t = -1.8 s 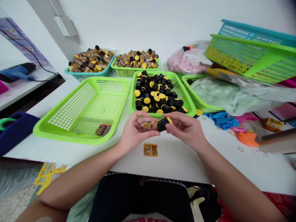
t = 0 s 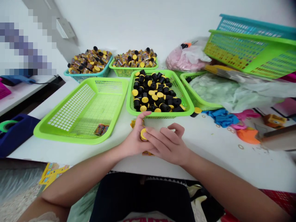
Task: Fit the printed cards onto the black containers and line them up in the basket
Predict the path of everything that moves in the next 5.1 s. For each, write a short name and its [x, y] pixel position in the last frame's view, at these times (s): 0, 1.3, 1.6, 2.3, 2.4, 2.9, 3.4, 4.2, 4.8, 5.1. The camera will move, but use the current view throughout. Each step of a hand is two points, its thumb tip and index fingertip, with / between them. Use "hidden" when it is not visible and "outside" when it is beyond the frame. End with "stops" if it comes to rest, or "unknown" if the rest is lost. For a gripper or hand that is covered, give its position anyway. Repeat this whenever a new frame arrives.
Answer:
black container with yellow lid: [144, 134] [91, 126] [91, 132] stops
black container with yellow lid: hidden [156, 107] [167, 105] [165, 113] [167, 111] [174, 113] [165, 118] [155, 123] [151, 134] [153, 132]
yellow printed card sleeve: [148, 154] [148, 154] [148, 154] [152, 172] [150, 157] [156, 125] [155, 121] [153, 130] hidden hidden
left hand: [160, 144]/[152, 114] [94, 131]/[99, 124] [98, 124]/[101, 118] [142, 184]/[157, 175] [151, 161]/[152, 160] [157, 120]/[157, 123] [156, 120]/[157, 116] [160, 130]/[151, 105] [167, 148]/[162, 124] [167, 139]/[158, 118]
right hand: [147, 145]/[139, 139] [159, 109]/[155, 110] [171, 107]/[167, 99] [174, 114]/[168, 98] [174, 113]/[168, 100] [182, 110]/[175, 106] [168, 119]/[165, 112] [159, 137]/[158, 125] [150, 144]/[146, 133] [148, 144]/[149, 130]

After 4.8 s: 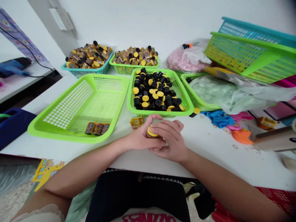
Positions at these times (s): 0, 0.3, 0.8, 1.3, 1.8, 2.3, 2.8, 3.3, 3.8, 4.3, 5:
black container with yellow lid: [152, 132] [154, 131] [149, 128] [149, 126] [74, 117] [79, 122] [83, 127] stops
yellow printed card sleeve: hidden hidden hidden hidden [75, 120] [79, 124] [83, 127] stops
black container with yellow lid: hidden hidden hidden hidden hidden [160, 97] [170, 106] [170, 107] [178, 106] [169, 118] [159, 120]
yellow printed card sleeve: hidden hidden hidden hidden hidden hidden [141, 122] [147, 141] [158, 125] [158, 123] [152, 122]
left hand: [168, 146]/[163, 122] [167, 138]/[159, 116] [163, 134]/[156, 113] [154, 135]/[152, 119] [87, 118]/[83, 118] [102, 121]/[104, 110] [139, 125]/[140, 127] [144, 150]/[148, 153] [158, 128]/[160, 125] [155, 124]/[151, 110] [158, 127]/[147, 109]
right hand: [150, 142]/[148, 131] [149, 142]/[151, 128] [153, 136]/[151, 127] [149, 136]/[145, 133] [142, 106]/[148, 105] [157, 102]/[160, 94] [167, 113]/[172, 102] [168, 114]/[172, 102] [180, 111]/[180, 101] [171, 119]/[167, 112] [163, 126]/[162, 113]

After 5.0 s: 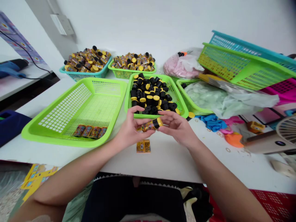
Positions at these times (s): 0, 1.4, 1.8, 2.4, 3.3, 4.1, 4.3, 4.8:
black container with yellow lid: [155, 124] [80, 135] [69, 127] [71, 130] stops
yellow printed card sleeve: [148, 126] [78, 140] [69, 129] stops
black container with yellow lid: hidden hidden hidden [169, 110] [168, 114] [165, 121] [163, 123] [162, 122]
yellow printed card sleeve: hidden hidden hidden hidden [144, 157] [155, 129] [155, 128] [152, 128]
left hand: [154, 131]/[144, 113] [88, 139]/[88, 131] [72, 127]/[72, 123] [107, 131]/[113, 122] [134, 158]/[141, 160] [149, 128]/[153, 130] [147, 129]/[154, 127] [160, 131]/[155, 109]
right hand: [159, 129]/[158, 117] [150, 125]/[148, 117] [123, 97]/[131, 101] [166, 117]/[164, 109] [165, 120]/[161, 113] [171, 116]/[164, 113] [169, 118]/[162, 114] [163, 124]/[161, 114]

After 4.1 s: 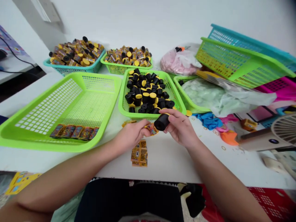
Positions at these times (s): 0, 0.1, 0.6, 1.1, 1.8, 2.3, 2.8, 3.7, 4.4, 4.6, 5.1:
black container with yellow lid: [162, 121] [161, 123] [159, 122] [151, 129] [142, 122] [142, 132] [85, 130] hidden [47, 130] stops
yellow printed card sleeve: [152, 129] [152, 128] [148, 128] [145, 131] [140, 126] [116, 129] [78, 133] hidden [47, 130] stops
black container with yellow lid: hidden hidden hidden hidden hidden hidden hidden [167, 97] [157, 122] [159, 119] [170, 110]
yellow printed card sleeve: hidden hidden hidden hidden hidden hidden hidden hidden [136, 163] [136, 156] [157, 121]
yellow printed card sleeve: [139, 159] [139, 159] [139, 159] [139, 159] [139, 159] [139, 159] [139, 159] [139, 159] [142, 165] stops
left hand: [144, 128]/[149, 130] [143, 129]/[150, 127] [156, 131]/[152, 108] unknown
right hand: [168, 116]/[161, 112] [166, 117]/[159, 113] [160, 124]/[158, 113] [150, 134]/[148, 124] [144, 137]/[142, 121] [143, 145]/[140, 132] [151, 112]/[150, 102] [160, 103]/[167, 89] [155, 129]/[158, 118] [156, 127]/[160, 114] [169, 116]/[170, 106]

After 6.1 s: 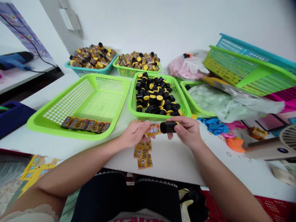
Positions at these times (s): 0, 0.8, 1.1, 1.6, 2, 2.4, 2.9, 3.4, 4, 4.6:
black container with yellow lid: [169, 127] [168, 125] [160, 126] [155, 132] [152, 133] [115, 121] [107, 112] [110, 119] stops
yellow printed card sleeve: [153, 129] [158, 126] [151, 128] [138, 127] [123, 125] [108, 123] [107, 117] [110, 119] stops
black container with yellow lid: hidden hidden hidden hidden hidden hidden hidden hidden [163, 100] [176, 114]
yellow printed card sleeve: hidden hidden hidden hidden hidden hidden hidden hidden [136, 167] [154, 129]
yellow printed card sleeve: [141, 152] [141, 152] [141, 152] [141, 152] [141, 152] [141, 152] [141, 152] [141, 152] [137, 167] [139, 164]
left hand: [151, 121]/[152, 139] [157, 128]/[159, 129] [159, 135]/[160, 110] [158, 138]/[146, 103] [160, 143]/[164, 115] [126, 127]/[123, 120] [113, 115]/[112, 114] [134, 136]/[144, 124] [135, 188]/[146, 175] [159, 132]/[156, 132]
right hand: [174, 128]/[168, 121] [168, 127]/[165, 119] [161, 133]/[160, 122] [161, 144]/[154, 132] [154, 139]/[156, 134] [166, 111]/[168, 101] [161, 114]/[160, 110] [156, 114]/[155, 110] [160, 106]/[159, 102] [175, 120]/[172, 107]

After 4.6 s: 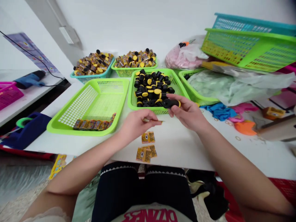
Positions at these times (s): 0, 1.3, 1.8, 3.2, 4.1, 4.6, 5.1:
black container with yellow lid: [172, 104] [164, 117] [159, 121] [150, 123] [126, 121] [106, 115] [106, 118]
yellow printed card sleeve: [153, 121] [157, 119] [155, 122] [148, 128] [124, 126] [113, 121] [106, 118]
left hand: [158, 123]/[155, 123] [157, 123]/[164, 117] [161, 130]/[150, 102] [157, 130]/[150, 101] [127, 130]/[125, 119] [109, 117]/[109, 113] [148, 166]/[150, 154]
right hand: [171, 109]/[167, 98] [166, 114]/[162, 113] [163, 122]/[162, 121] [151, 134]/[147, 125] [133, 136]/[124, 115] [168, 105]/[180, 105] [168, 107]/[162, 108]

